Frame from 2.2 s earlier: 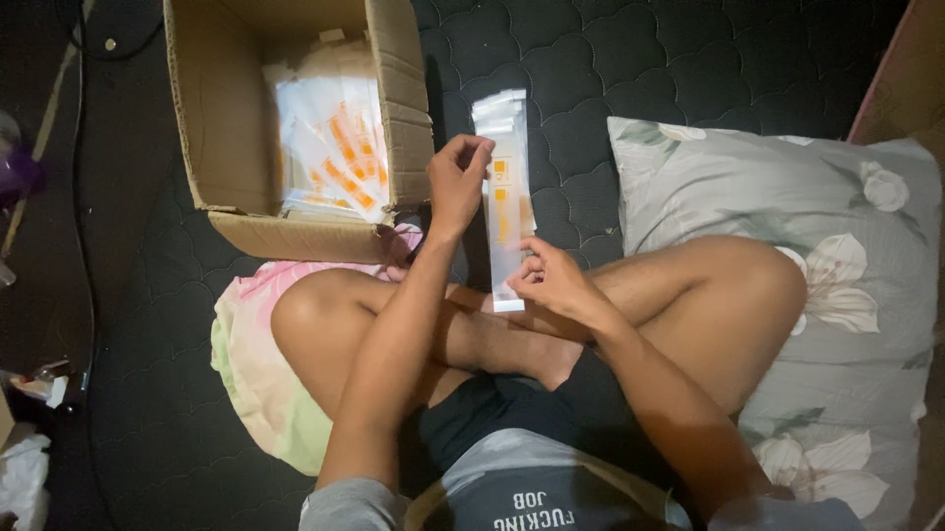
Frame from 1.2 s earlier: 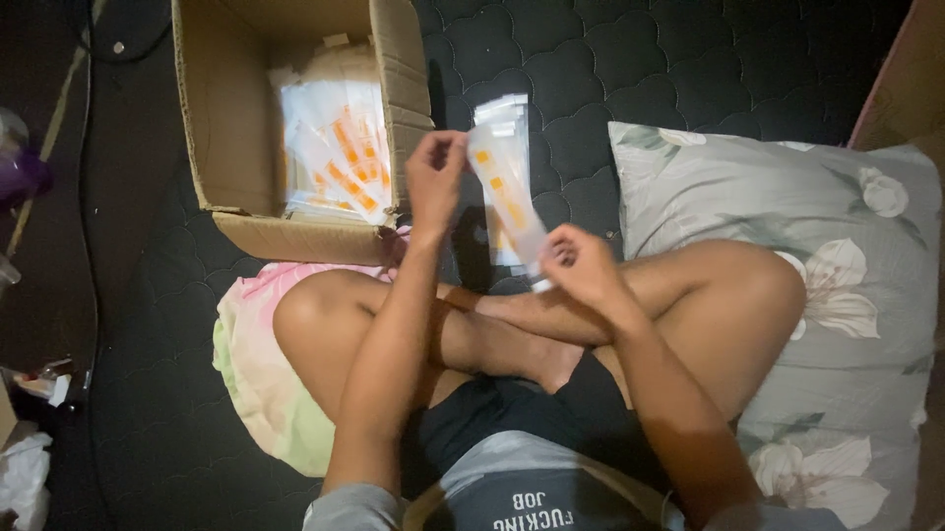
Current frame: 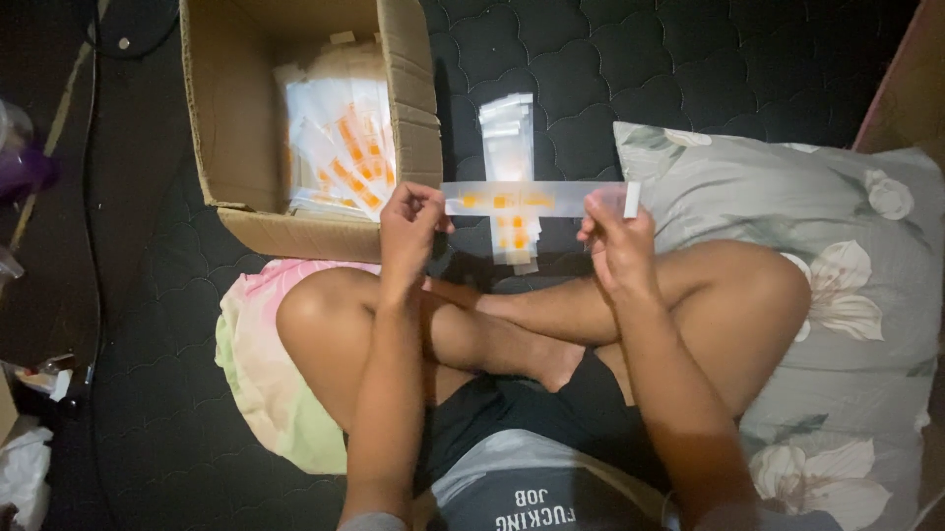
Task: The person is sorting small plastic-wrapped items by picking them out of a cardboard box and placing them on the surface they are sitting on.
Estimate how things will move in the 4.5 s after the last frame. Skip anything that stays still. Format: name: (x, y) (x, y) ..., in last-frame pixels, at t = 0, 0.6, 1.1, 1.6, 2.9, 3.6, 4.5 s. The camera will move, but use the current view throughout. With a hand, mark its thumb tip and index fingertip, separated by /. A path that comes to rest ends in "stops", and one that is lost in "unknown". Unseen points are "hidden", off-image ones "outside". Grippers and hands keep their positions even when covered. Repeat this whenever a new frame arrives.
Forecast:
clear plastic sleeve with orange print: (537, 199) (544, 203) (547, 200) (546, 199) (533, 233) (516, 221) (514, 223)
left hand: (441, 198)/(439, 197) (453, 203)/(456, 194) (451, 205)/(453, 200) (449, 202)/(451, 198) (527, 224)/(530, 218) (495, 156)/(494, 155) (495, 157)/(494, 156)
right hand: (590, 200)/(597, 196) (590, 200)/(598, 198) (596, 197)/(603, 194) (596, 197)/(601, 196) (535, 224)/(546, 209) (522, 298)/(522, 278) (527, 311)/(517, 286)

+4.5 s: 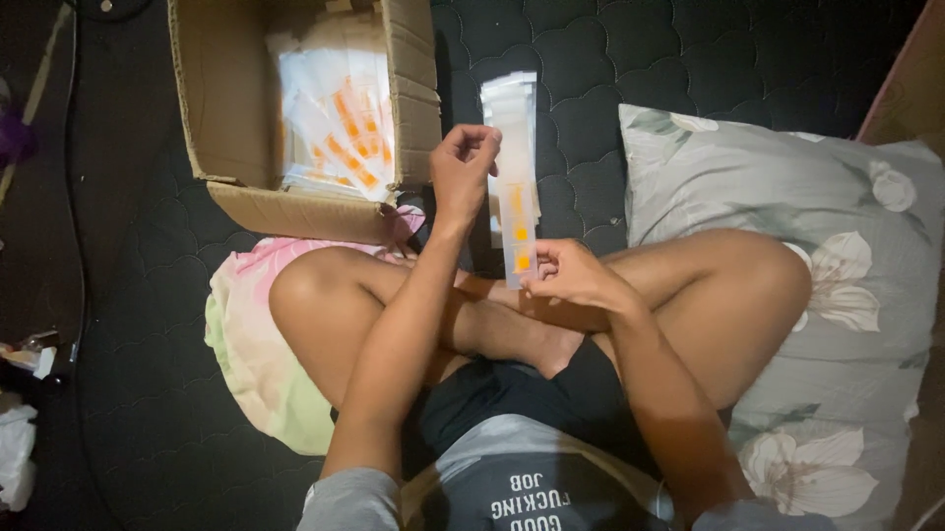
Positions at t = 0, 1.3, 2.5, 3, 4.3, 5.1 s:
clear plastic sleeve with orange print: (515, 204) (542, 221) (512, 213) (513, 211) (559, 155) (555, 191)
left hand: (497, 134)/(496, 133) (530, 205)/(529, 195) (509, 144)/(507, 145) (508, 142)/(508, 141) (476, 139)/(477, 135) (468, 190)/(466, 185)
right hand: (526, 294)/(516, 269) (559, 207)/(555, 202) (515, 276)/(511, 267) (515, 274)/(510, 267) (614, 181)/(659, 162) (589, 184)/(589, 180)

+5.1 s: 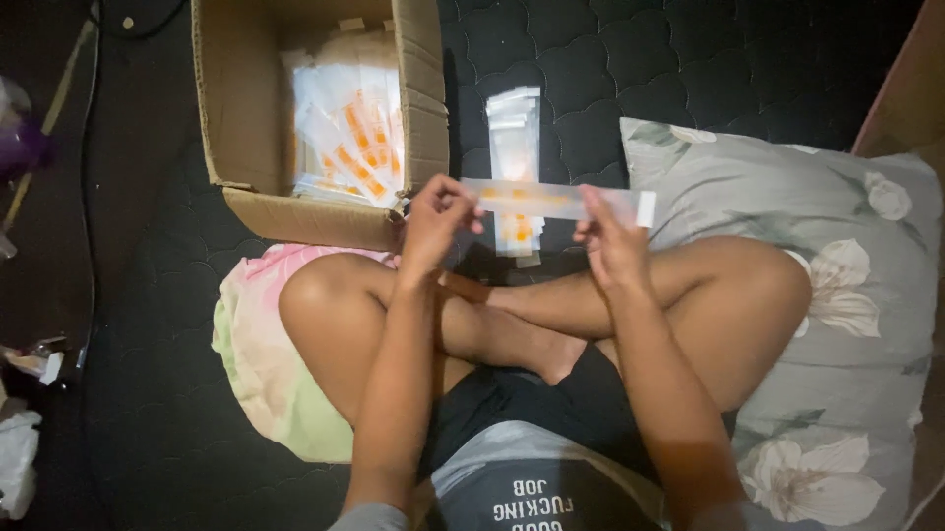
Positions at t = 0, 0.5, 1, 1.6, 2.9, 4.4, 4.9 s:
clear plastic sleeve with orange print: (557, 201) (556, 196) (556, 197) (551, 196) (581, 209) (523, 214) (523, 215)
left hand: (473, 199)/(471, 195) (466, 192)/(472, 191) (466, 189)/(470, 187) (463, 188)/(464, 186) (556, 238)/(550, 194) (513, 163)/(513, 164) (511, 162)/(513, 163)
right hand: (589, 195)/(590, 191) (603, 196)/(607, 196) (602, 197)/(606, 194) (601, 200)/(603, 197) (578, 200)/(583, 191) (518, 291)/(517, 266) (520, 293)/(517, 264)

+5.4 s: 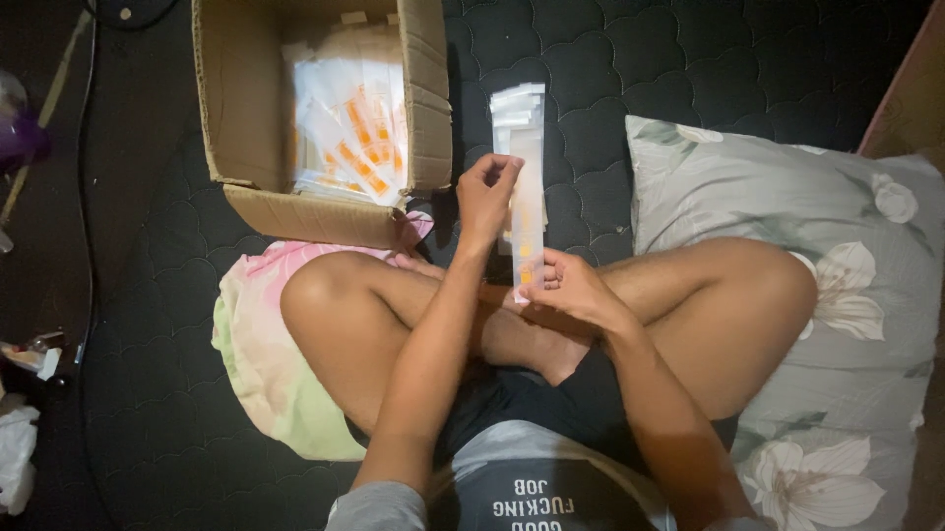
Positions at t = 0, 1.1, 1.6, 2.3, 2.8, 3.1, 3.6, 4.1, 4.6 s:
clear plastic sleeve with orange print: (527, 212) (568, 202) (531, 208) (524, 199) (529, 196) (531, 197) (547, 209) (555, 217) (538, 198)
left hand: (517, 159)/(518, 162) (518, 202)/(513, 207) (473, 212)/(468, 216) (465, 203)/(459, 206) (464, 199)/(460, 202) (460, 201)/(458, 202) (474, 228)/(471, 226) (539, 195)/(540, 182) (514, 124)/(510, 127)
right hand: (523, 293)/(519, 259) (562, 221)/(568, 224) (581, 208)/(589, 211) (599, 198)/(608, 197) (605, 198)/(612, 196) (606, 198)/(614, 197) (625, 190)/(631, 195) (550, 177)/(551, 163) (546, 225)/(551, 198)

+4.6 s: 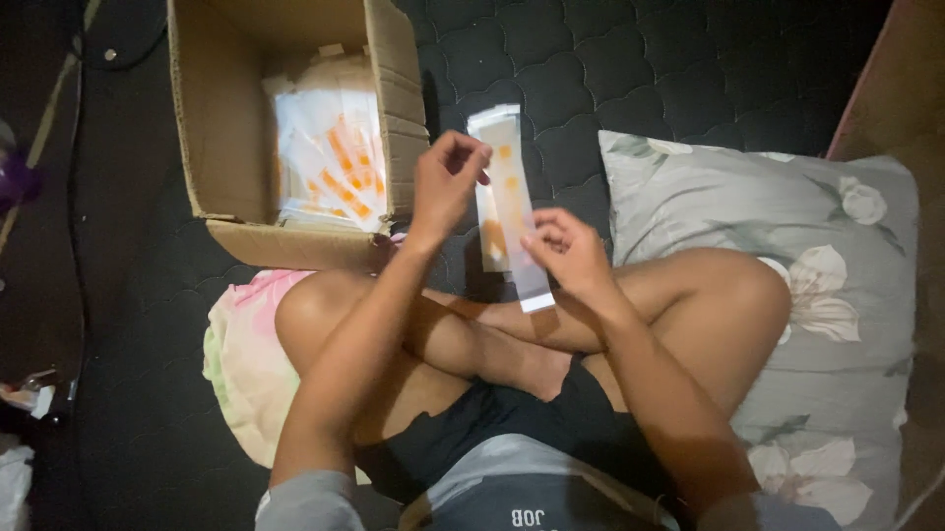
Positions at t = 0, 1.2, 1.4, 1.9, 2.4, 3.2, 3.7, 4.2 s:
clear plastic sleeve with orange print: (517, 217) (515, 214) (515, 215) (515, 216) (537, 239) (509, 205) stops
left hand: (488, 148)/(485, 150) (496, 146)/(495, 145) (495, 145)/(494, 147) (496, 148)/(495, 149) (524, 238)/(525, 221) (499, 158)/(501, 157) (504, 164)/(505, 161) (498, 158)/(503, 162)
right hand: (527, 242)/(530, 215) (526, 280)/(522, 274) (528, 277)/(523, 278) (523, 281)/(520, 282) (562, 238)/(549, 239) (532, 251)/(516, 253) (525, 287)/(526, 272) (524, 285)/(547, 272)

